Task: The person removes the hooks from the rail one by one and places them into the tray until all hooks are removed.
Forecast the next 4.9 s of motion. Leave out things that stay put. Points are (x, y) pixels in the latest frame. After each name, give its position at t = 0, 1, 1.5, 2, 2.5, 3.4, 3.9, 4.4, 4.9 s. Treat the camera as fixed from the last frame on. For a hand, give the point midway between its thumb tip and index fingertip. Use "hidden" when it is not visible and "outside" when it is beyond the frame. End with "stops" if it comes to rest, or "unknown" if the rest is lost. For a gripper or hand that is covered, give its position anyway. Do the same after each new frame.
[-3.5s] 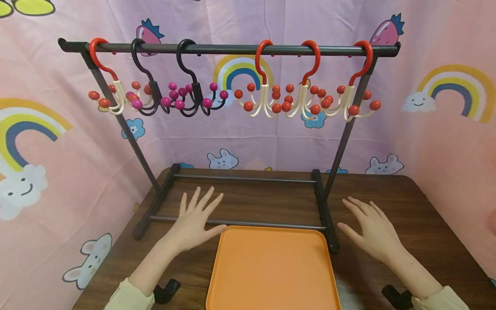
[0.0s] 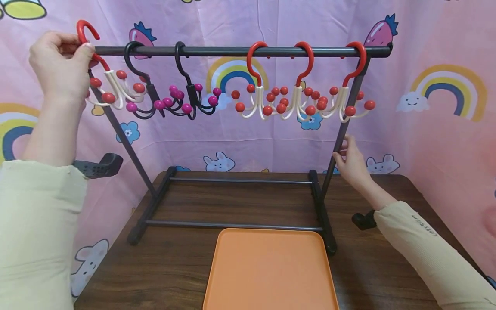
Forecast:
red and cream multi-prong hook: (111, 79) (92, 104) (87, 129) (142, 164) (198, 186) (260, 223) (288, 245) (302, 245) (301, 245)
left hand: (80, 39) (53, 69) (57, 88) (132, 137) (187, 168) (254, 215) (283, 237) (298, 241) (264, 213)

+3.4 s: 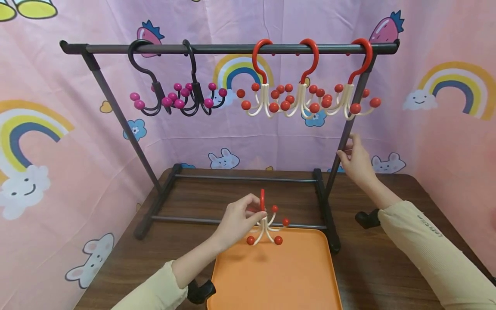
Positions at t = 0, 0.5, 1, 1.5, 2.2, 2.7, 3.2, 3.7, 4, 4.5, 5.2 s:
red and cream multi-prong hook: (263, 220) (291, 242) (305, 243) stops
black hook with magenta balls: (157, 90) (157, 90) (157, 90) (157, 90) (157, 90) (157, 90) (158, 90) (146, 81) (137, 84) (135, 108) (156, 144)
left hand: (258, 212) (286, 234) (302, 239) (268, 210) (172, 122) (131, 72) (130, 59) (117, 46) (107, 48) (105, 73) (130, 118)

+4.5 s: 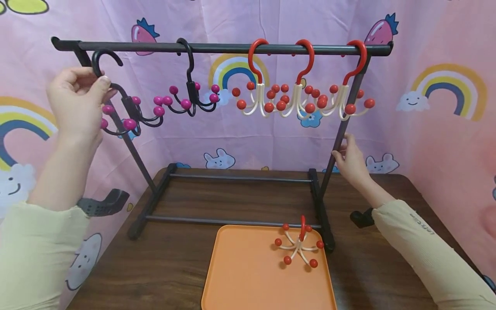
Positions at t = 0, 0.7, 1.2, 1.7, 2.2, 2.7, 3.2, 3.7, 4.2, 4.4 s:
black hook with magenta balls: (130, 106) (151, 143) (175, 158) (201, 171) (222, 185) (238, 200) (252, 217) (263, 232) (267, 243) (268, 243)
left hand: (100, 71) (125, 116) (155, 137) (184, 152) (208, 169) (227, 188) (242, 208) (254, 225) (260, 240) (261, 241)

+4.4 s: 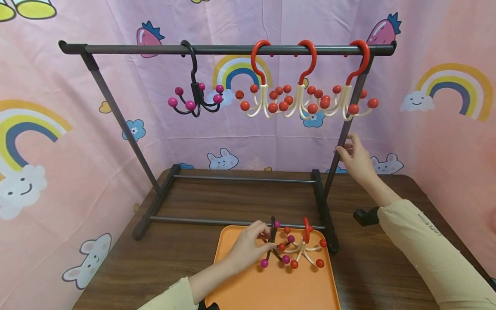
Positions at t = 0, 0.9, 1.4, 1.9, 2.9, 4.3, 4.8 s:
black hook with magenta balls: (195, 91) (195, 91) (195, 91) (195, 91) (190, 86) (211, 166) (221, 197)
left hand: (265, 242) (209, 146) (177, 79) (182, 68) (176, 55) (200, 150) (212, 186)

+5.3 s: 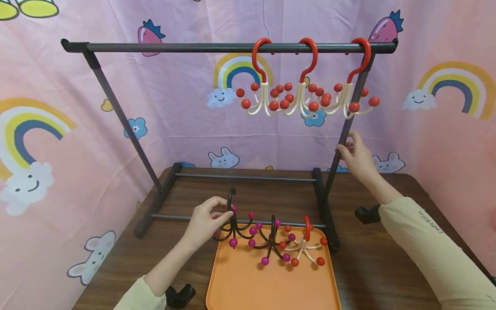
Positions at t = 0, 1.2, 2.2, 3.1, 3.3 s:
black hook with magenta balls: (233, 220) (239, 236) stops
left hand: (224, 210) (224, 225) (231, 102) (253, 58) (251, 55)

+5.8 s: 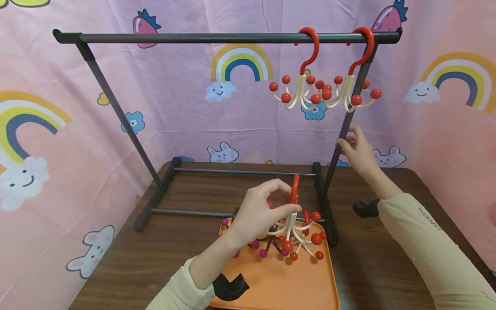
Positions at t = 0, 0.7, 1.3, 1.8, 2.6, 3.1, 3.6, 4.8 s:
red and cream multi-prong hook: (291, 220) (308, 256) (312, 266) (313, 274) stops
left hand: (291, 204) (307, 247) (311, 260) (312, 274) (298, 233) (288, 153) (292, 81) (298, 55)

